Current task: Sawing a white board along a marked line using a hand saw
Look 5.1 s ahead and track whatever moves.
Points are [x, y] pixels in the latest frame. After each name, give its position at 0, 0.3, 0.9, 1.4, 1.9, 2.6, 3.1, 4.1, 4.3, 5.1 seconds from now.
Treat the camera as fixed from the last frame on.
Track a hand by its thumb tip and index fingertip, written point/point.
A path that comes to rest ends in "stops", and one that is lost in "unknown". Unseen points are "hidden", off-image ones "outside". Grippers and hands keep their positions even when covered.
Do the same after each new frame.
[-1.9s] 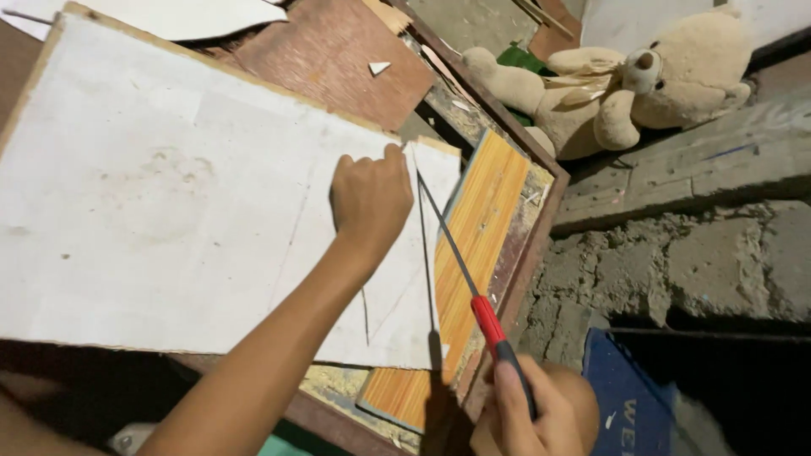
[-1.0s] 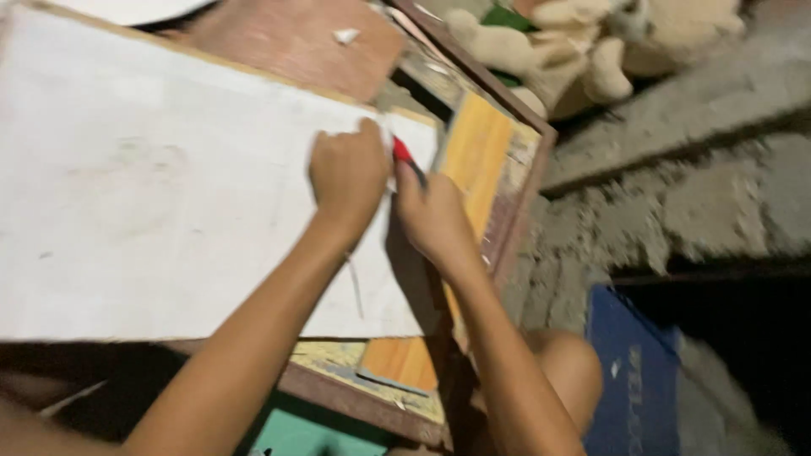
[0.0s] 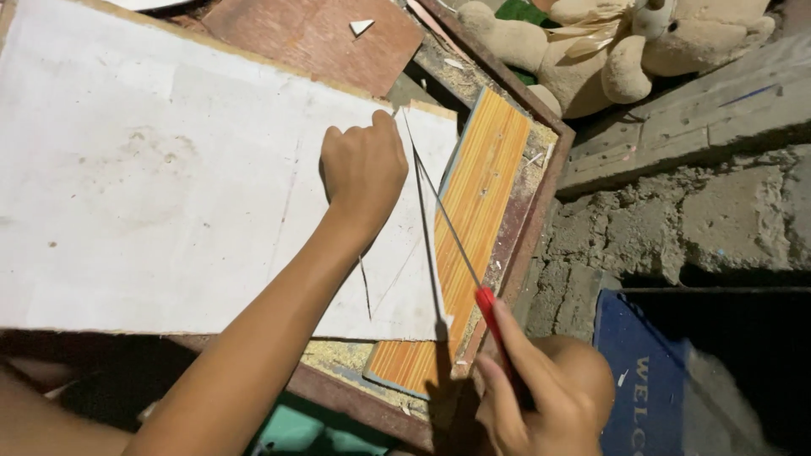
hand saw with red and black handle: [485, 300] [509, 339] [430, 208] [435, 218] [497, 321] [444, 231] [493, 340] [437, 217] [436, 208] [477, 280]
left hand: [382, 134]/[381, 143] [382, 136]/[384, 142] [384, 133]/[387, 139] [378, 139]/[382, 139] [380, 140]/[384, 140] [377, 141]/[383, 142] [388, 141]/[387, 145] [387, 134]/[384, 144] [386, 131]/[378, 146] [400, 124]/[374, 138]
right hand: [495, 347]/[494, 301] [530, 393]/[530, 335] [439, 240]/[434, 203] [447, 267]/[441, 219] [516, 384]/[504, 335] [450, 273]/[447, 227] [505, 382]/[495, 336] [440, 248]/[441, 207] [442, 237]/[439, 199] [505, 337]/[500, 291]

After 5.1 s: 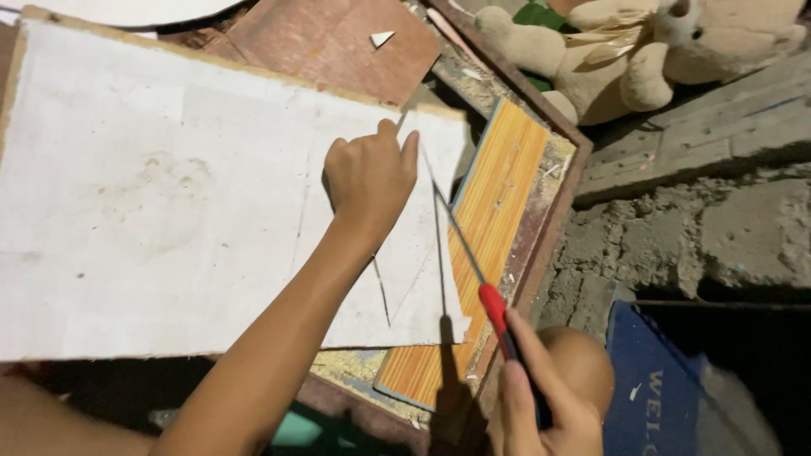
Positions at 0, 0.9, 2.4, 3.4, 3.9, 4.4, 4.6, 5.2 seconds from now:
hand saw with red and black handle: [490, 298] [438, 204] [441, 206] [479, 265] [569, 385] [551, 360] [539, 343] [436, 211]
right hand: [519, 358]/[514, 309] [448, 220]/[442, 191] [456, 231]/[453, 200] [506, 328]/[500, 271] outside/[599, 406] unknown

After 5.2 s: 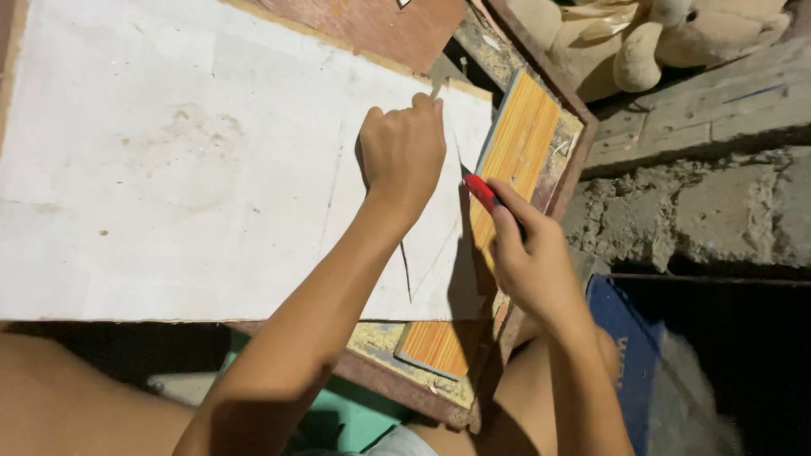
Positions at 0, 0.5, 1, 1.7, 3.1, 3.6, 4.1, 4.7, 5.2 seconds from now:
hand saw with red and black handle: [476, 186] [497, 197] [543, 266] [468, 193] [516, 250] [577, 324] [547, 282] [504, 224] [469, 171]
large white board: [238, 158] [238, 169] [230, 168] [232, 170] [215, 173] [208, 174] [214, 174] [214, 183] [215, 173]
left hand: [441, 99]/[427, 120] [438, 100]/[416, 115] [435, 96]/[408, 109] [435, 97]/[410, 114] [416, 77]/[395, 98] [418, 77]/[393, 97] [416, 78]/[394, 100] [416, 81]/[396, 102] [417, 74]/[395, 95]
right hand: [506, 210]/[490, 181] [518, 236]/[507, 199] [573, 313]/[553, 260] [483, 221]/[472, 187] [543, 307]/[537, 253] [620, 395]/[606, 346] unknown

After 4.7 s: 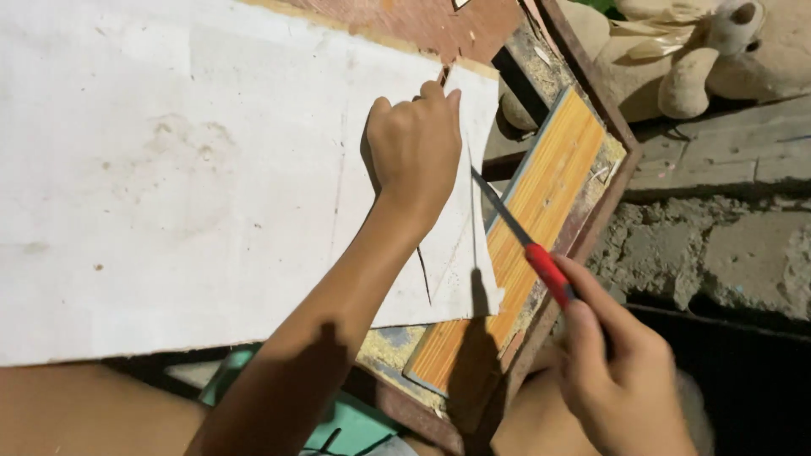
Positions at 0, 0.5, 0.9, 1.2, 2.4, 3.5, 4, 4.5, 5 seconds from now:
hand saw with red and black handle: [539, 258] [509, 198] [558, 308] [553, 295] [557, 230] [533, 227] [512, 192] [515, 200] [512, 204]
large white board: [234, 175] [238, 165] [238, 161] [241, 170] [248, 192] [252, 189] [243, 185] [240, 191] [238, 196]
left hand: [460, 89]/[435, 109] [462, 82]/[435, 102] [466, 92]/[438, 111] [467, 95]/[438, 115] [456, 81]/[433, 104] [467, 97]/[433, 101] [468, 92]/[432, 101] [477, 99]/[450, 93] [486, 84]/[447, 84]
right hand: [576, 303]/[555, 256] [532, 231]/[516, 191] [590, 370]/[573, 310] [586, 344]/[572, 290] [582, 268]/[566, 214] [555, 263]/[539, 222] [526, 219]/[518, 179] [530, 243]/[526, 205] [521, 249]/[525, 196]

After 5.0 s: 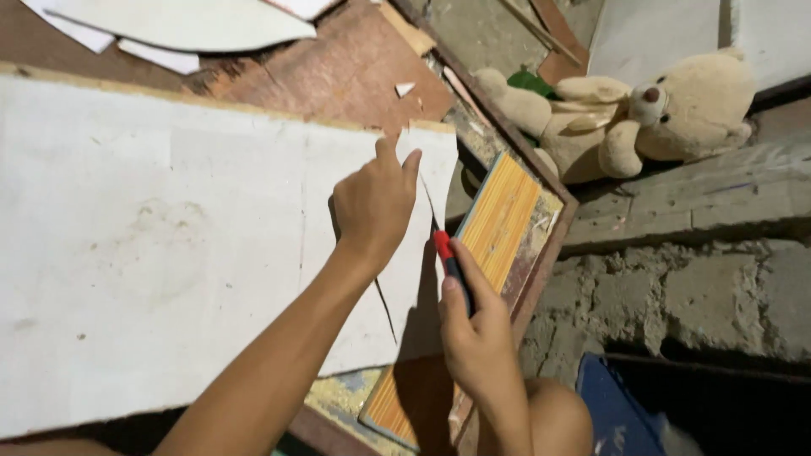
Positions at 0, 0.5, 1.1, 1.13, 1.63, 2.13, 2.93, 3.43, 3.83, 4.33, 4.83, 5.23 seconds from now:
hand saw with red and black handle: [442, 243] [441, 240] [440, 249] [436, 248] [441, 236] [443, 241] [478, 271] [525, 393] [497, 354] [438, 269] [456, 254] [434, 227]
large white board: [205, 247] [212, 240] [212, 238] [211, 238] [211, 235] [212, 237] [209, 243] [211, 241] [210, 237] [208, 253] [221, 241] [199, 258]
left hand: [419, 150]/[390, 151] [412, 150]/[393, 151] [409, 151]/[396, 142] [408, 151]/[396, 142] [399, 152]/[393, 159] [400, 153]/[394, 154] [402, 150]/[399, 139] [402, 150]/[397, 142] [409, 152]/[393, 152] [401, 153]/[389, 153] [417, 162]/[404, 148] [391, 142]/[377, 145]
right hand: [451, 281]/[455, 236] [452, 276]/[456, 244] [447, 292]/[455, 256] [445, 294]/[453, 257] [443, 270]/[451, 240] [450, 278]/[457, 256] [507, 334]/[502, 284] outside/[561, 426] unknown

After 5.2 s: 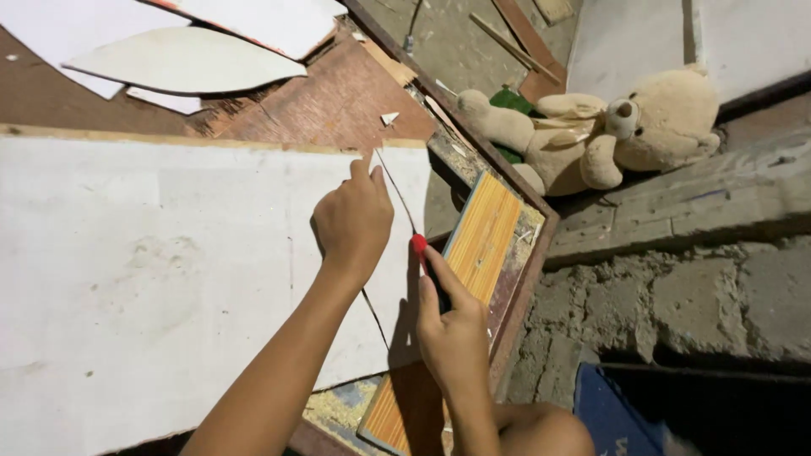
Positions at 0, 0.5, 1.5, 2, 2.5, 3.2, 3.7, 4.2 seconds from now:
hand saw with red and black handle: [419, 246] [432, 266] [476, 365] [440, 285] [429, 259] [470, 343] [425, 248] [435, 256]
large white board: [203, 285] [211, 280] stops
left hand: [378, 169]/[365, 172] [392, 174]/[377, 180] [395, 174]/[381, 170] [394, 174]/[378, 186] [392, 169]/[377, 171] [398, 178]/[381, 183] [391, 172]/[377, 180] [398, 175]/[375, 179]
right hand: [427, 283]/[427, 246] [440, 311]/[439, 268] [496, 439]/[488, 387] [451, 315]/[443, 275] [439, 299]/[435, 255] [484, 389]/[480, 342] [437, 275]/[435, 243] [443, 295]/[441, 253]

